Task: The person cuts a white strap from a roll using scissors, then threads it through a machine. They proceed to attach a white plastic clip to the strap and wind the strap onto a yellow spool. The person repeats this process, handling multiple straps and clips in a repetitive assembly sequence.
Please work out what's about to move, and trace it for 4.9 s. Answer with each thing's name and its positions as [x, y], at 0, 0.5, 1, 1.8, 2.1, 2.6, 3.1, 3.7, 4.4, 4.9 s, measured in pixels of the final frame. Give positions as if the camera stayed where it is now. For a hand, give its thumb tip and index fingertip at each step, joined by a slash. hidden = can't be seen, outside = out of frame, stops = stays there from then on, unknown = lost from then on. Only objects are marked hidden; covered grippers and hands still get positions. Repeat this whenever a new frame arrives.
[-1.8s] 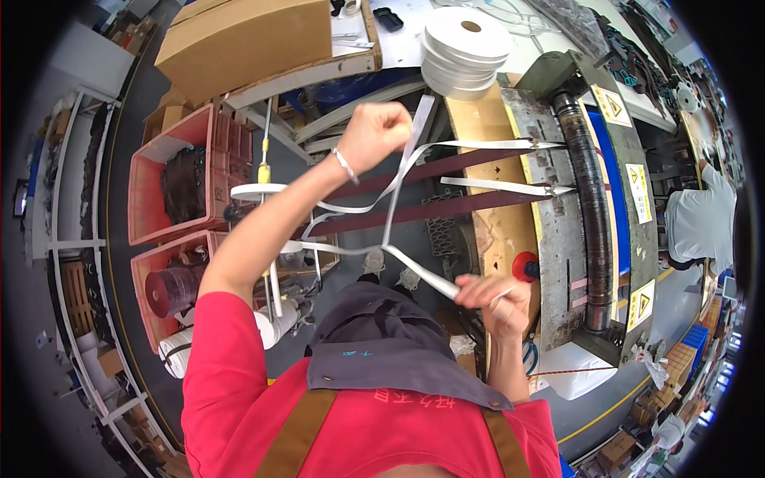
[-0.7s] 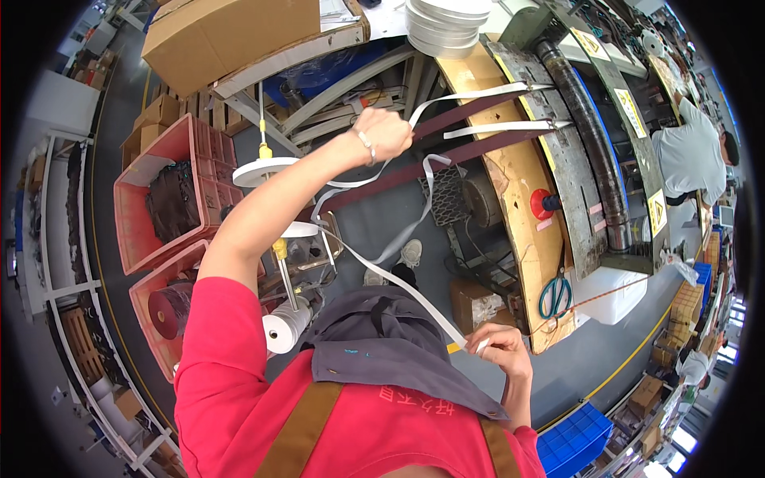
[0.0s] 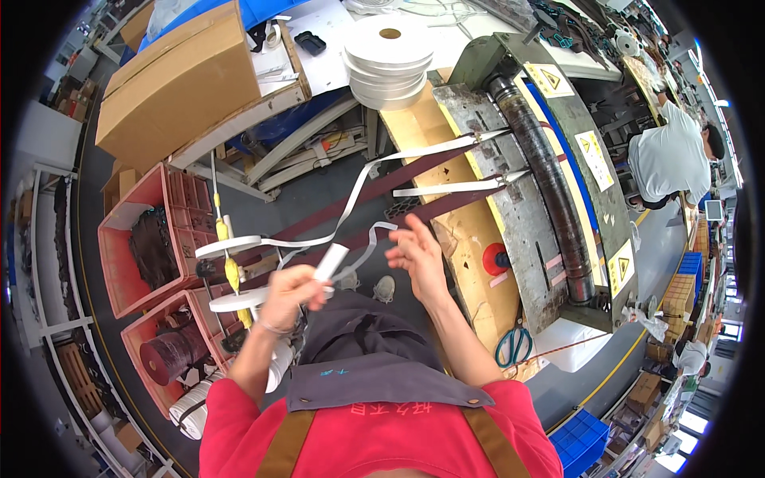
white strap: [325, 268] [311, 218] [362, 226] [374, 243] [376, 242] [381, 243] [391, 242] [400, 247] stops
short white strap: [448, 188] [450, 191] [430, 216] [451, 207] [453, 207] [454, 207] [458, 208] stops
left hand: [318, 286]/[327, 284] [304, 230]/[313, 233] [360, 230]/[365, 235] [374, 246]/[376, 253] [375, 246]/[378, 253] [378, 248]/[386, 248] [388, 245]/[392, 247] [395, 251]/[396, 255] stops
right hand: [401, 241]/[408, 222] [425, 193]/[422, 192] [392, 243]/[389, 234] [405, 231]/[411, 219] [406, 230]/[412, 219] [409, 229]/[413, 221] [416, 233]/[420, 223] [421, 236]/[424, 226] stops

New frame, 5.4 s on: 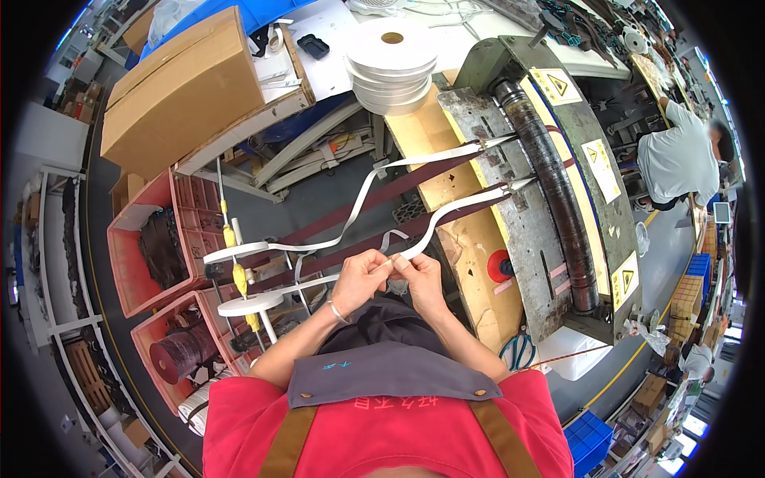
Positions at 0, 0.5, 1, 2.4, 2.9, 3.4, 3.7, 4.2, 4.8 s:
white strap: [388, 261] [344, 289] [348, 288] [353, 320] [362, 279] [369, 287] [365, 305] [352, 288] [348, 263]
short white strap: [440, 214] [443, 223] [434, 237] [431, 239] [463, 213] [458, 218] [451, 221] [431, 216] hidden
white strap: [361, 197] [361, 197] [361, 197] [363, 211] [375, 214] [403, 199] [355, 226] [349, 211] [349, 211]
translucent backing strips: [391, 234] [391, 234] [391, 234] hidden hidden hidden hidden [325, 252] [343, 243]
left hand: [389, 266]/[388, 271] [321, 287]/[325, 296] [323, 272]/[321, 273] [308, 252]/[305, 250] [430, 230]/[430, 243] [402, 209]/[404, 220] [315, 252]/[304, 252] [323, 225]/[325, 230] [329, 267]/[338, 268]
right hand: [399, 256]/[393, 255] [401, 268]/[394, 273] [387, 277]/[379, 282] [342, 329]/[330, 305] [328, 290]/[318, 281] [326, 310]/[316, 295] [331, 324]/[320, 308] [358, 276]/[338, 267] [352, 247]/[334, 237]

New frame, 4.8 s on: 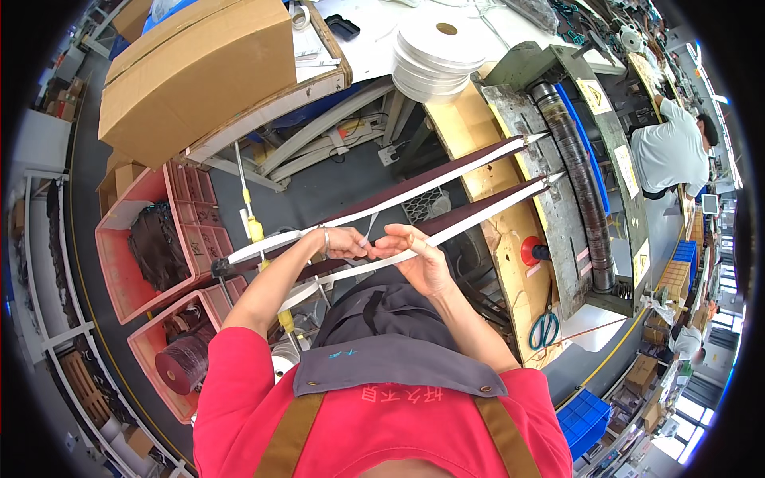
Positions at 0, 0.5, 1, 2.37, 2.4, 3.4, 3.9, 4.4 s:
white strap: [406, 253] [409, 240] [424, 232] stops
translucent backing strips: [368, 232] [365, 227] [354, 234] [257, 210] [261, 209] [299, 308] [319, 297] [306, 298]
left hand: [362, 257]/[370, 258] [342, 267]/[342, 267] [346, 250]/[333, 250] [187, 192]/[209, 213] [196, 199]/[219, 214] [298, 283]/[303, 293] [300, 262]/[328, 272] [291, 245]/[295, 276]
right hand: [413, 237]/[388, 227] [399, 231]/[379, 222] [388, 260]/[383, 266] [307, 240]/[305, 233] [309, 241]/[305, 231] [352, 232]/[351, 226] [314, 312]/[312, 303] [330, 335]/[316, 330]

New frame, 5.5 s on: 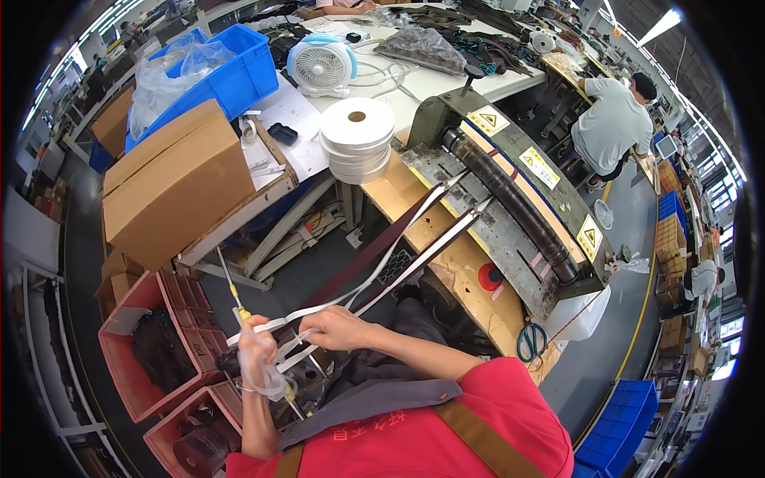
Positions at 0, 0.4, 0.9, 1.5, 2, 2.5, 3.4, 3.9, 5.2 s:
translucent backing strips: [263, 364] [259, 354] [261, 353] [235, 348] [264, 350] [241, 341] [284, 309] [225, 333] [262, 348]
left hand: [267, 341]/[267, 332] [237, 325]/[240, 339] [273, 333]/[274, 317] [203, 317]/[213, 306] [242, 316]/[252, 322] [207, 303]/[213, 296] [286, 301]/[287, 284] [221, 327]/[223, 312] [261, 340]/[269, 326]
right hand: [311, 338]/[306, 333] [307, 336]/[310, 334] [299, 330]/[310, 330] [309, 327]/[319, 325] [311, 317]/[324, 315] [305, 312]/[306, 308] [292, 304]/[293, 295] [315, 305]/[305, 295] [293, 332]/[272, 305]

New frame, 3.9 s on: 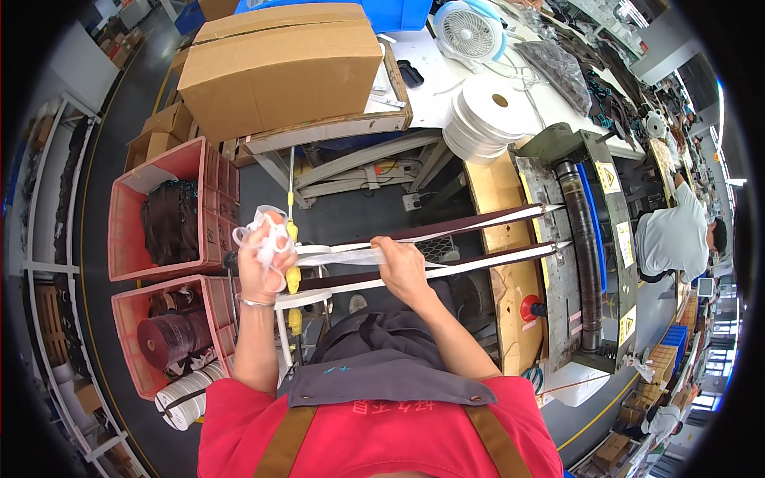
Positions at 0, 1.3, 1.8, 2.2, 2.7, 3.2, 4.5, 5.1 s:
translucent backing strips: [273, 243] [308, 276] [361, 292] [307, 273] [305, 247] [310, 287] [295, 270] [341, 298]
left hand: [276, 236]/[285, 220] [315, 268]/[328, 256] [375, 272]/[384, 296] [303, 238]/[306, 260] [305, 222]/[313, 231] [317, 279]/[324, 271] [285, 254]/[309, 240] [355, 292]/[362, 278]
right hand: [379, 255]/[375, 241] [344, 272]/[340, 236] [329, 328]/[321, 315] [363, 306]/[351, 289] [349, 278]/[353, 274] [343, 270]/[346, 264] [353, 263]/[346, 244] [325, 294]/[327, 291]

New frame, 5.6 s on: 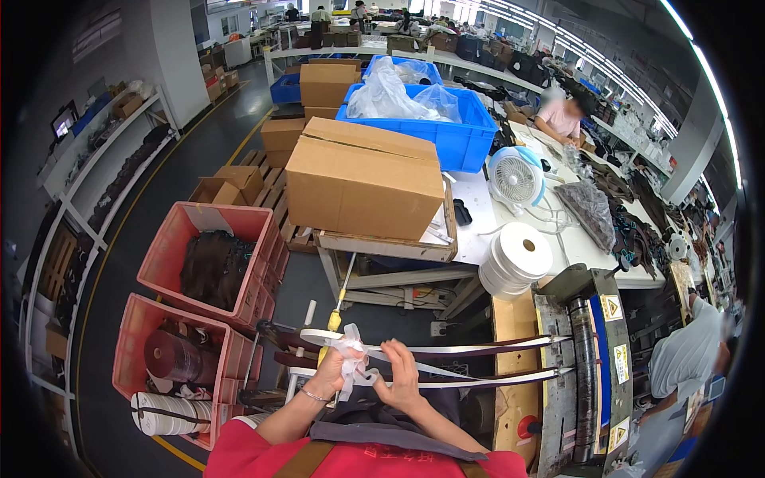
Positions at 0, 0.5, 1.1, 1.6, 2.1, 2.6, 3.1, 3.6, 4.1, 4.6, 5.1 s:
translucent backing strips: [353, 362] [348, 336] [341, 353] [358, 345] [330, 346] [351, 365] [328, 362] [357, 368] [319, 364] [306, 370] [364, 374]
left hand: [359, 353]/[356, 342] [350, 330]/[346, 324] [343, 344]/[352, 335] [363, 349]/[366, 341] [328, 333]/[339, 334] [360, 351]/[364, 359] [331, 343]/[339, 346] [371, 350]/[375, 357] [310, 345]/[325, 342] [304, 359]/[316, 353] [353, 353]/[369, 351]
right hand: [376, 373]/[382, 347] [368, 370]/[374, 370] [373, 359]/[379, 352] [362, 368]/[368, 366] [371, 362]/[376, 357] [365, 369]/[374, 364] [365, 373]/[376, 364] [371, 366]/[386, 369] [391, 367]/[399, 351] [359, 367]/[358, 348] [360, 400]/[359, 391]

